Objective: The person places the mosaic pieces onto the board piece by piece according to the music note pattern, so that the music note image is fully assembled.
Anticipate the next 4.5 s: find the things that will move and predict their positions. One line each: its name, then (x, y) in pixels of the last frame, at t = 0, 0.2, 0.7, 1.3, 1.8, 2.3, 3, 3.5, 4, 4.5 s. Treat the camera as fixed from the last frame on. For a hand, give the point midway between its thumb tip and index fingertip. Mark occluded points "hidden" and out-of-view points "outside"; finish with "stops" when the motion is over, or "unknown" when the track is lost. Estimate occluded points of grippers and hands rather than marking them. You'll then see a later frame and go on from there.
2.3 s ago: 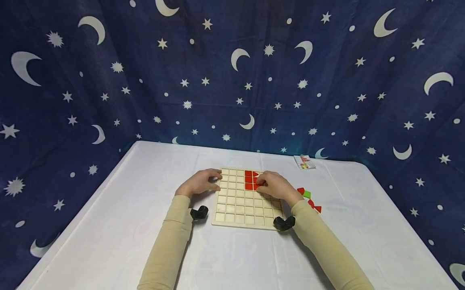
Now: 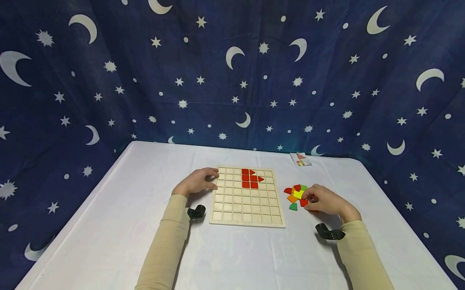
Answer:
red square tile: (304, 202) (304, 202) (297, 193) (267, 185) (262, 186) stops
red triangle tile: (315, 205) (315, 205) (315, 205) (315, 205) (315, 205) (315, 205) (315, 205) (318, 201) (320, 191) (320, 192)
right hand: (306, 205) (306, 206) (298, 196) (268, 187) (266, 186) (269, 184) (311, 188) (319, 202) (320, 196) (320, 196)

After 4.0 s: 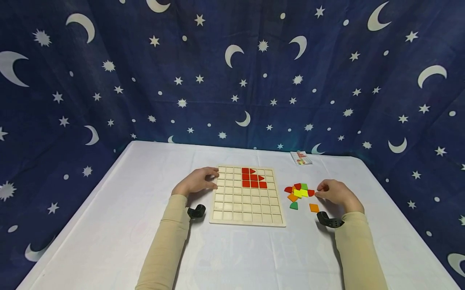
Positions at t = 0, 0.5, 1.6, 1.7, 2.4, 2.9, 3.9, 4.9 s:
red triangle tile: (320, 190) (320, 191) (273, 183) (272, 184) stops
right hand: (320, 195) (321, 195) (272, 187) (272, 187) (271, 186) (301, 179) (295, 198) (296, 191)

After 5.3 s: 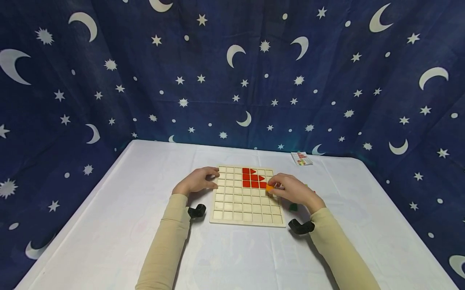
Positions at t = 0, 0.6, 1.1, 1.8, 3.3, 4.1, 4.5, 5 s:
orange square tile: (270, 188) (247, 191) stops
right hand: (270, 190) (249, 193) (248, 193) (301, 186) (308, 190) (305, 189) stops

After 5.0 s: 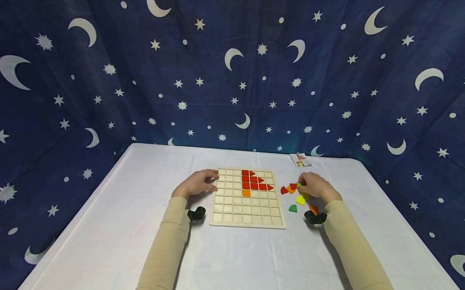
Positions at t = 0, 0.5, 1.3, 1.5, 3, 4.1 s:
light green square tile: (299, 185) (281, 182) (247, 200) stops
right hand: (301, 189) (283, 185) (249, 202) (248, 203) (295, 192) (298, 191)

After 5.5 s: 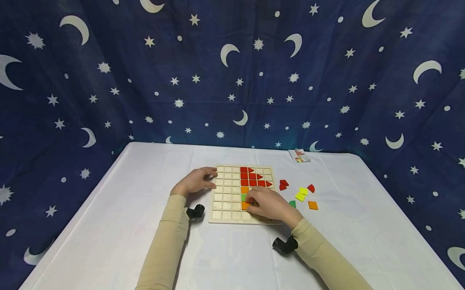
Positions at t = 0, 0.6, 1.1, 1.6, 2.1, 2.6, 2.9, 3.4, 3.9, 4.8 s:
red quarter-circle tile: (283, 182) (284, 183) (284, 184) (288, 186) (289, 188) (290, 188) (288, 187) (253, 203) (246, 215) (246, 215)
right hand: (248, 209) (271, 186) (285, 186) (288, 187) (292, 189) (291, 192) (289, 191) (253, 208) (247, 217) (260, 200)

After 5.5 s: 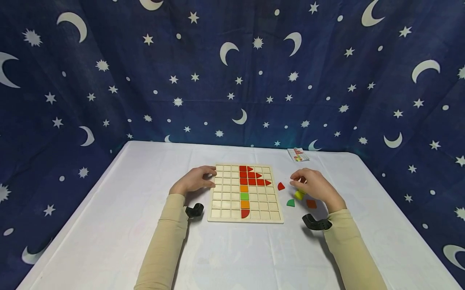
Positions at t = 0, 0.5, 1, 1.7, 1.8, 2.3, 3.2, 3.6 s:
red quarter-circle tile: (280, 187) (280, 187) (280, 187) (278, 181) (271, 181) (232, 191) (226, 196) (226, 196)
right hand: (293, 182) (306, 191) (298, 187) (276, 184) (270, 185) (232, 194) (227, 197) (229, 199)

